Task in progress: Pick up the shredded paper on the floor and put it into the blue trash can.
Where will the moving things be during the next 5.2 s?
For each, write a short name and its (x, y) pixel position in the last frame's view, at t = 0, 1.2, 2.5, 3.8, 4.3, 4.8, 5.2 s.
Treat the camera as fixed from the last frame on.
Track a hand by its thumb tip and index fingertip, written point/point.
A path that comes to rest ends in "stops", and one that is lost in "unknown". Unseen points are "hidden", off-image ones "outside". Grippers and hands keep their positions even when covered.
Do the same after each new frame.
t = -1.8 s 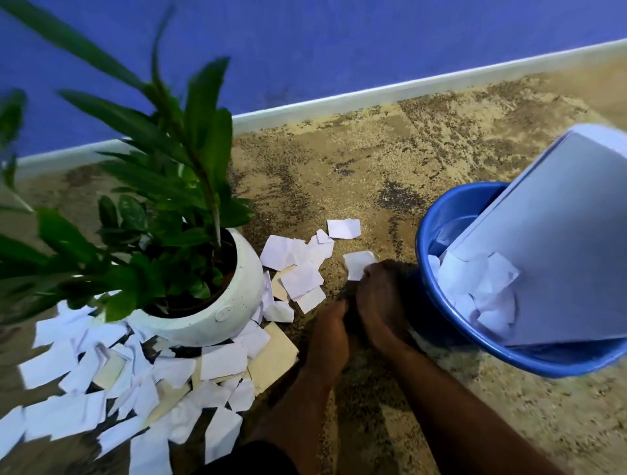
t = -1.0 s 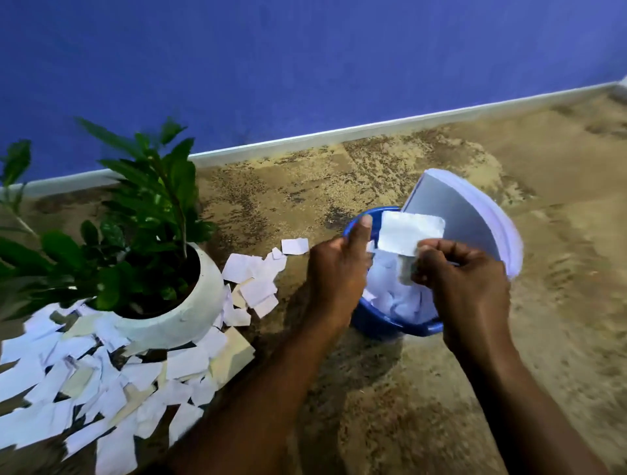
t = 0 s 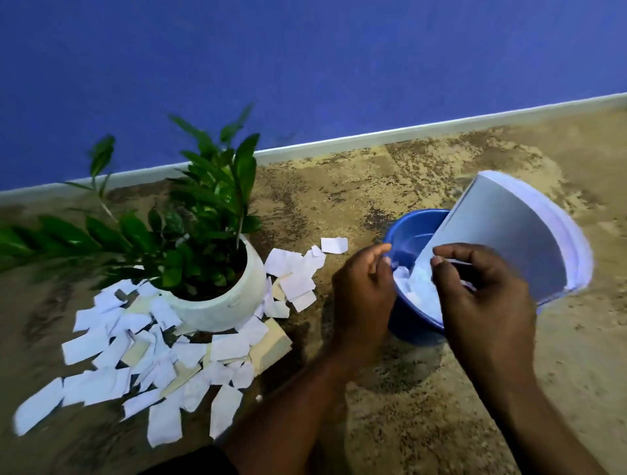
handful of cream and white paper scraps: (269, 346) (260, 346) (422, 238) hidden hidden hidden hidden
small wad of white paper scraps: (297, 287) (282, 291) (469, 252) hidden hidden hidden hidden
left hand: (381, 257)/(387, 245) (274, 355)/(257, 331) (428, 248)/(422, 233) (312, 287)/(295, 255) (305, 279)/(290, 258) (298, 278)/(297, 275) (300, 280)/(282, 259)
right hand: (438, 255)/(433, 253) (275, 308)/(279, 303) (469, 248)/(468, 249) (307, 280)/(341, 249) (317, 255)/(330, 246) (317, 257)/(326, 251) (299, 272)/(313, 258)

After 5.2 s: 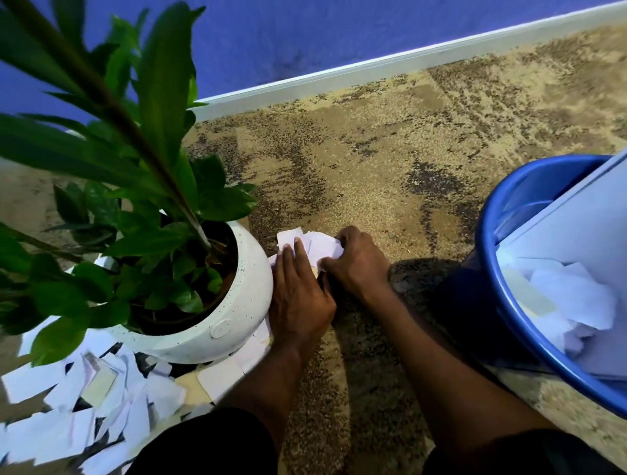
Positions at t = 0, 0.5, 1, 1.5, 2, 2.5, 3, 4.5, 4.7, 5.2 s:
bunch of white paper scraps: (324, 248) (320, 247) (370, 279) (363, 298) (511, 373) outside outside hidden hidden hidden
bunch of white and cream paper scraps: (292, 245) (289, 243) (292, 246) (299, 254) (348, 316) outside outside hidden hidden hidden
crumpled white paper scraps: hidden hidden hidden hidden hidden (304, 235) (304, 235) (304, 235) (302, 234) (303, 276)
left hand: (321, 272)/(295, 243) (310, 277)/(296, 243) (311, 274)/(301, 251) (316, 273)/(318, 257) (314, 305)/(317, 232) (618, 157)/(604, 90) outside (315, 372)/(275, 329) (303, 366)/(271, 330) (283, 369)/(270, 331)
right hand: (319, 260)/(338, 239) (316, 261)/(326, 251) (370, 287)/(371, 279) (372, 301)/(371, 295) (536, 392)/(528, 392) outside unknown

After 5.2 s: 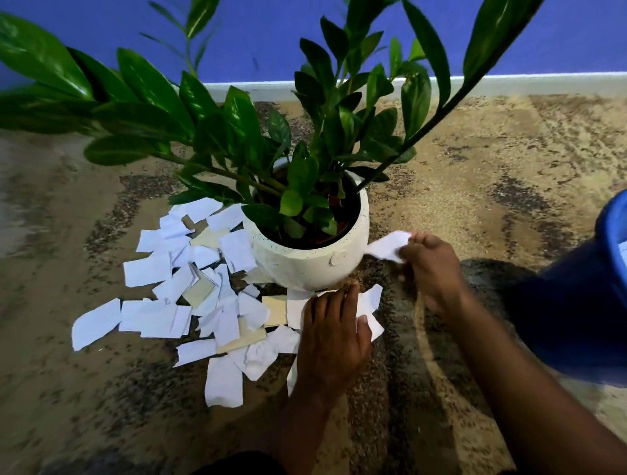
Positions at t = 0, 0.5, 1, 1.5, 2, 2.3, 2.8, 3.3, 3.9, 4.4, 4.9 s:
crumpled white paper scraps: (389, 246) (365, 313) (398, 310) outside outside hidden hidden hidden hidden hidden hidden
cream paper scraps: (301, 308) (301, 308) (317, 308) (331, 326) (476, 298) outside outside hidden hidden hidden hidden
large handful of paper scraps: (253, 345) (253, 345) (253, 345) (253, 345) (253, 345) (253, 345) (253, 345) (253, 345) (253, 345) (275, 322) (269, 321)
left hand: (360, 317)/(353, 283) (351, 325)/(349, 281) (367, 327)/(349, 279) (363, 316)/(359, 308) (470, 289)/(476, 287) outside outside (597, 365)/(584, 308) (304, 389)/(248, 326) (281, 346)/(274, 327) (263, 342)/(264, 325)
right hand: (398, 252)/(398, 243) (354, 321)/(355, 288) (391, 311)/(396, 301) outside outside outside outside (623, 333)/(620, 312) (319, 375)/(338, 328) (318, 322)/(327, 338) (294, 309)/(297, 308)

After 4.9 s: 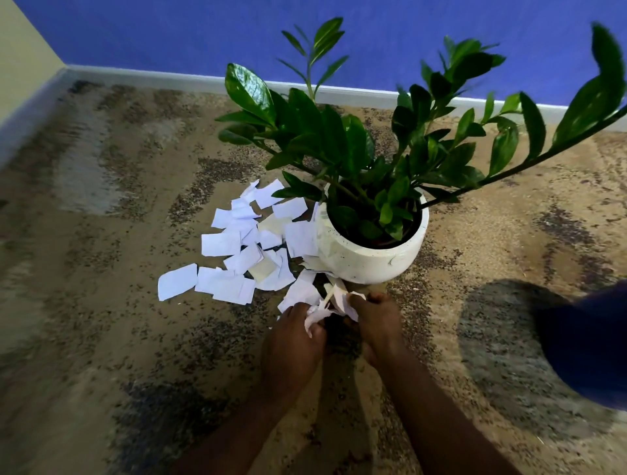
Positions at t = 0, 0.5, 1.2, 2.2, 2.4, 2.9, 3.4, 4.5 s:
large handful of paper scraps: (323, 304) (326, 312) (611, 338) hidden hidden hidden hidden hidden
crumpled white and cream paper scraps: hidden hidden (344, 320) (344, 320) (344, 320) (319, 312) (321, 303) (289, 326)
folded white paper scrap: hidden hidden (383, 293) (383, 293) (383, 293) (383, 293) (389, 290) (357, 357)
left hand: (318, 320)/(318, 306) (324, 320)/(320, 303) (561, 332)/(534, 308) outside outside (330, 327)/(288, 281) (337, 319)/(321, 282) (283, 321)/(282, 320)
right hand: (345, 297)/(346, 297) (349, 300)/(339, 296) (620, 331)/(615, 304) outside outside (367, 316)/(402, 295) (381, 286)/(390, 296) (359, 360)/(361, 359)

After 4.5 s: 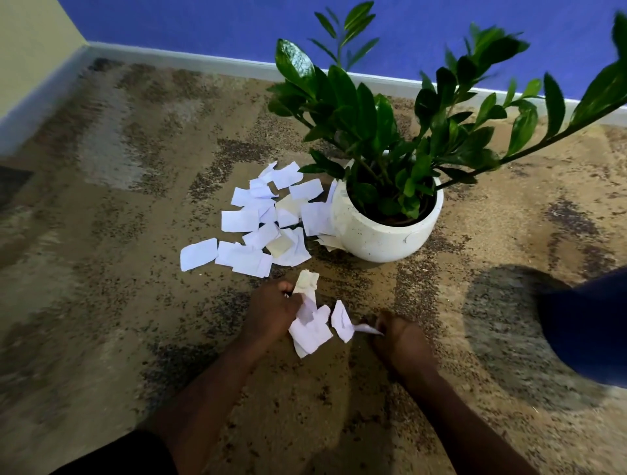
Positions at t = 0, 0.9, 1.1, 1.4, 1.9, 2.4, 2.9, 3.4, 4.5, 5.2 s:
crumpled white and cream paper scraps: (307, 297) outside outside hidden hidden hidden hidden hidden hidden hidden
folded white paper scrap: (368, 329) outside outside hidden hidden hidden hidden hidden hidden hidden
small bunch of white paper scraps: (323, 331) (323, 331) (323, 331) (323, 331) (323, 331) (315, 317) (320, 313) (311, 317) (317, 301) outside
left hand: (300, 292)/(299, 292) outside outside outside (469, 312)/(469, 286) (321, 335)/(291, 300) (314, 320)/(317, 317) (306, 324)/(306, 319) (314, 291)/(305, 291) outside
right hand: (370, 332)/(372, 331) outside outside outside (486, 332)/(491, 304) (323, 325)/(346, 300) (336, 308)/(336, 317) (320, 328)/(325, 316) (337, 290)/(340, 282) outside

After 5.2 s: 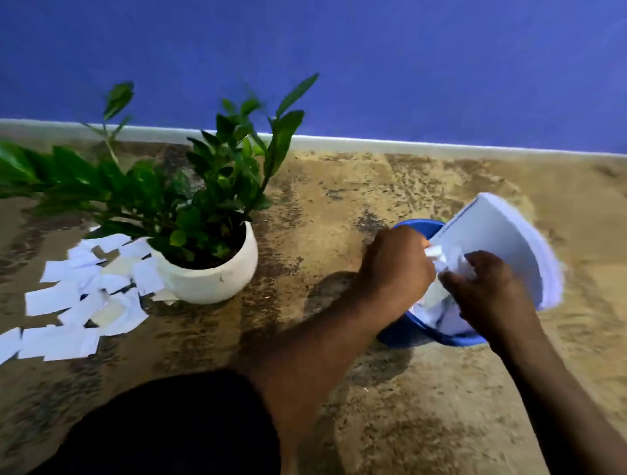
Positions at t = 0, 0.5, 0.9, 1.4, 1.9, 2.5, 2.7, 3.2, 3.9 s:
handful of white paper pieces: (47, 343) (47, 343) (47, 343) (47, 343) (49, 352) (47, 357) (52, 355) (70, 292) (387, 238)
handful of white and cream paper pieces: (117, 312) (117, 312) (117, 312) (117, 312) (122, 308) (124, 289) (134, 290) (128, 302) (448, 264)
left hand: (430, 262)/(422, 259) (338, 305)/(333, 253) (110, 345)/(62, 316) (89, 341)/(65, 320) (93, 342)/(61, 319) (75, 349)/(58, 330) (70, 366)/(56, 334) (49, 298)/(46, 278) (395, 258)/(388, 218)
right hand: (441, 272)/(453, 275) (349, 317)/(361, 289) (110, 357)/(145, 311) (96, 338)/(115, 295) (108, 327)/(129, 306) (125, 299)/(142, 302) (153, 308)/(145, 294) (158, 304)/(153, 307) (472, 294)/(458, 306)

